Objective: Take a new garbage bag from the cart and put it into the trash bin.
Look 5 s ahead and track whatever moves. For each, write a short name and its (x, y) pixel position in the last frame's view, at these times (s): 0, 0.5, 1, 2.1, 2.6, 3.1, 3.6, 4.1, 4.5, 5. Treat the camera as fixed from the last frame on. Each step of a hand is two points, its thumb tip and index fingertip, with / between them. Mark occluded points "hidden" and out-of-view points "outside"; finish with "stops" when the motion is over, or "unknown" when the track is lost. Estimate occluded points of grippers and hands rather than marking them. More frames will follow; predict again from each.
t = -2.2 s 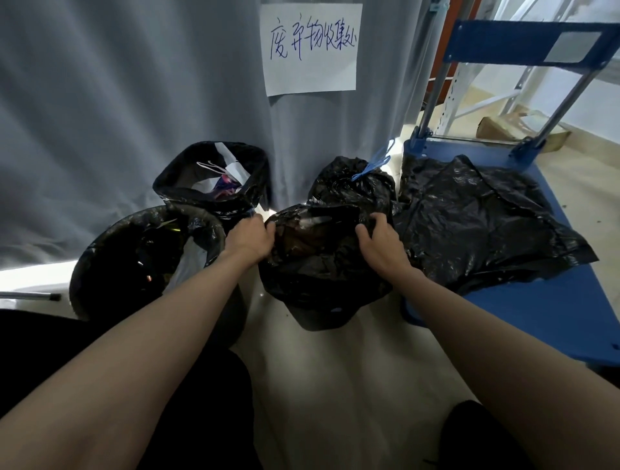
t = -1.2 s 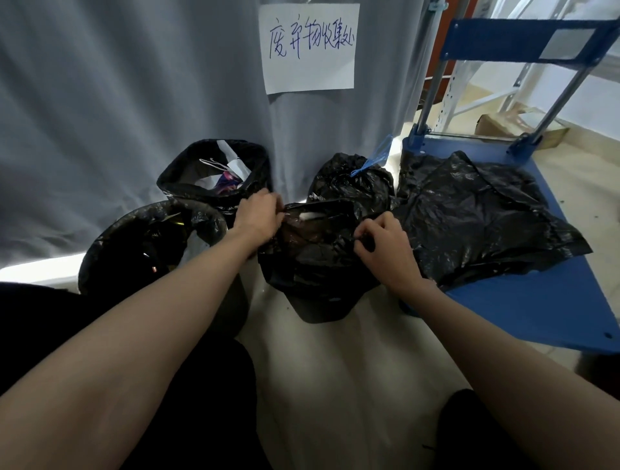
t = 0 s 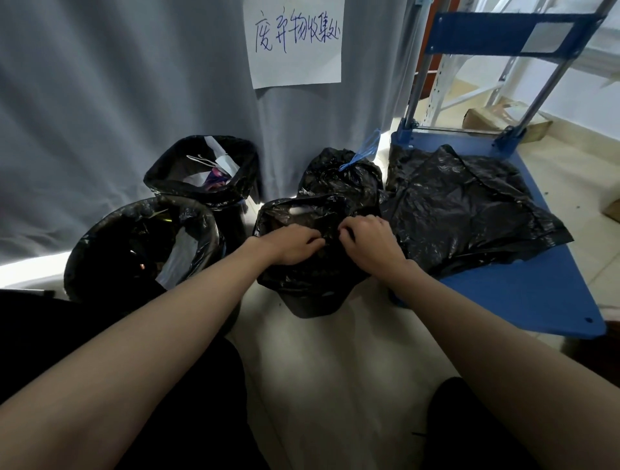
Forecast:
left hand: (322, 241)/(318, 247) (357, 241)/(342, 252) (353, 260)/(350, 259) (303, 282)/(302, 271) (309, 287)/(283, 265) (292, 260)/(282, 250) (293, 249)/(286, 228) (297, 238)/(290, 227) (287, 206)/(295, 195) (270, 219)/(266, 209)
right hand: (345, 227)/(341, 233) (396, 233)/(382, 233) (369, 234)/(372, 242) (328, 274)/(338, 264) (329, 282)/(335, 261) (333, 277)/(345, 269) (346, 240)/(349, 238) (349, 229)/(349, 214) (354, 226)/(350, 206) (352, 233)/(363, 227)

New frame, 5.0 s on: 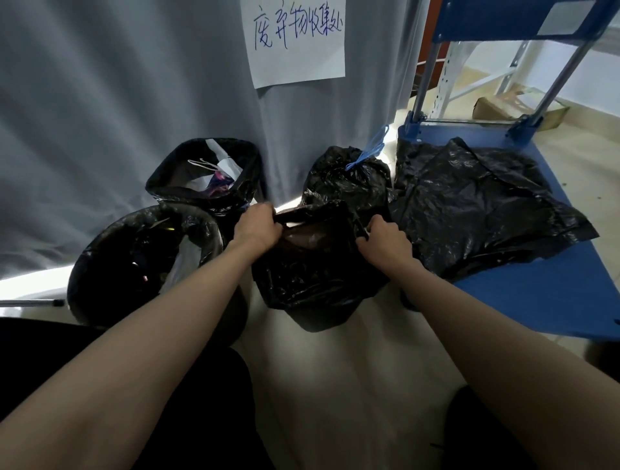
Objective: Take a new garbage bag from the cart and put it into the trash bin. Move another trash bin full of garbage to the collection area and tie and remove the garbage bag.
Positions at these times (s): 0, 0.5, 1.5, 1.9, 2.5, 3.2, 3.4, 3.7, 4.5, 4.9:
black rectangular trash bin: (319, 296) (318, 295) (322, 293) (323, 290) (315, 245) (46, 77) (5, 122) (34, 190) (73, 274) (49, 266)
new black garbage bag: (315, 257) (314, 255) (318, 255) (319, 255) (312, 204) (25, 24) outside (19, 164) (65, 256) (49, 255)
left hand: (275, 224)/(271, 213) (275, 251)/(253, 234) (284, 272)/(266, 258) (273, 267)/(268, 251) (252, 213)/(246, 194) outside outside outside (8, 263)/outside (109, 186)/(94, 175)
right hand: (361, 236)/(372, 230) (351, 249)/(380, 241) (354, 260)/(372, 252) (369, 253)/(373, 245) (373, 203)/(378, 188) (116, 35)/outside (70, 89)/(67, 55) (73, 154)/(70, 134) (78, 217)/(88, 201) (145, 169)/(150, 153)

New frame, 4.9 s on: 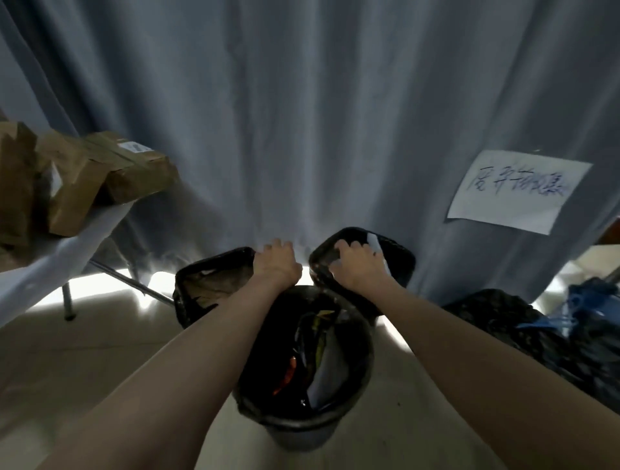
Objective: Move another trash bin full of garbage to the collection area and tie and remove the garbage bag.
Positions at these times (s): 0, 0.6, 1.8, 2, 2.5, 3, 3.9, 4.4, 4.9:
black rectangular trash bin: (366, 273) (366, 277) (432, 409) (448, 438) outside outside stops
full black garbage bag with blue drawstring: (364, 262) (365, 263) (437, 359) (452, 384) (480, 420) (489, 438) (494, 443) (497, 451) (508, 460)
left hand: (298, 261)/(288, 245) (374, 289)/(358, 273) (399, 340)/(392, 328) (399, 356)/(396, 341) (423, 389)/(414, 377) (411, 420)/(420, 436) (405, 459)/(403, 455) (411, 467)/(408, 469) (426, 465)/outside
right hand: (335, 260)/(340, 245) (390, 288)/(401, 281) (495, 402)/(521, 364) (524, 436)/(543, 384) outside/(587, 436) outside outside outside outside

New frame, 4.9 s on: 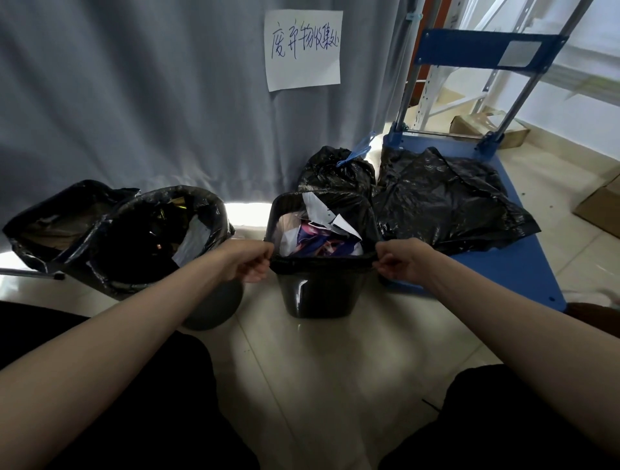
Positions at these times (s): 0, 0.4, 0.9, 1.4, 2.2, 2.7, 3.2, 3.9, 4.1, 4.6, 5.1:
full black garbage bag with blue drawstring: (323, 234) (323, 234) (320, 236) (321, 242) (317, 248) (313, 249) (317, 246) (315, 242) (316, 242) (313, 248) (312, 246)
left hand: (270, 257)/(269, 262) (275, 215)/(265, 205) (276, 181)/(273, 189) (283, 192)/(286, 206) (289, 202)/(287, 207) (293, 193)/(291, 197) (296, 191)/(286, 194) (299, 198)/(293, 193) (282, 196)/(280, 192) (255, 208)/(254, 197) (275, 220)/(253, 209)
right hand: (378, 259)/(381, 255) (377, 210)/(384, 215) (363, 189)/(365, 194) (363, 197)/(363, 205) (358, 208)/(356, 208) (350, 196)/(346, 194) (352, 192)/(346, 196) (343, 199)/(342, 191) (353, 201)/(351, 196) (360, 209)/(360, 208) (344, 210)/(362, 204)

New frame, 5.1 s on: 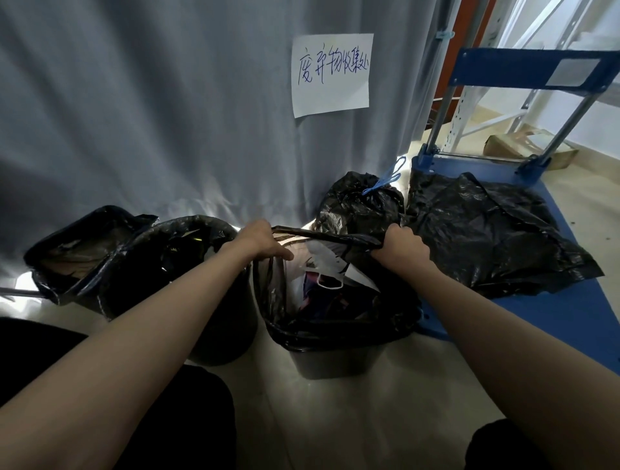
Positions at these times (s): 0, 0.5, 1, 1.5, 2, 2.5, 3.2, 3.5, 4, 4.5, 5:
full black garbage bag with blue drawstring: (333, 287) (334, 267) (335, 261) (335, 260) (336, 257) (327, 262) (329, 264) (329, 264) (333, 269) stops
left hand: (294, 256)/(271, 243) (280, 236)/(275, 228) (266, 214)/(273, 209) (272, 265)/(264, 264) (287, 226)/(279, 217) (369, 260)/(370, 256) (362, 246)/(356, 241) (362, 263)/(355, 256) (361, 278)/(351, 257) (362, 220)/(363, 216) (345, 204)/(346, 206)
right hand: (370, 248)/(390, 240) (384, 236)/(390, 235) (397, 217)/(396, 209) (393, 253)/(412, 242) (419, 230)/(423, 217) (418, 226)/(419, 218) (393, 236)/(397, 234) (398, 217)/(398, 216) (394, 192)/(392, 193) (388, 218)/(377, 205) (356, 242)/(363, 244)

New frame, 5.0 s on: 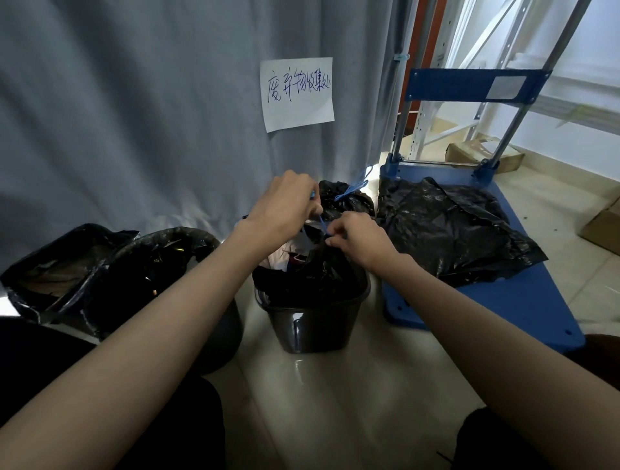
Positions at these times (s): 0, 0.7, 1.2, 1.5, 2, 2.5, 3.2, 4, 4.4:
left hand: (314, 206)/(315, 208) (324, 187)/(312, 201) (256, 205)/(238, 227) (260, 215)/(255, 227) (266, 216)/(273, 215) (274, 228)/(266, 228) (277, 240)/(268, 242) (299, 245)/(292, 228) (288, 239)/(307, 236)
right hand: (328, 240)/(334, 242) (313, 248)/(310, 246) (335, 233)/(309, 235) (309, 226)/(291, 222) (289, 216)/(277, 206) (277, 221)/(274, 222) (291, 208)/(284, 210) (297, 221)/(287, 225) (327, 242)/(335, 248)

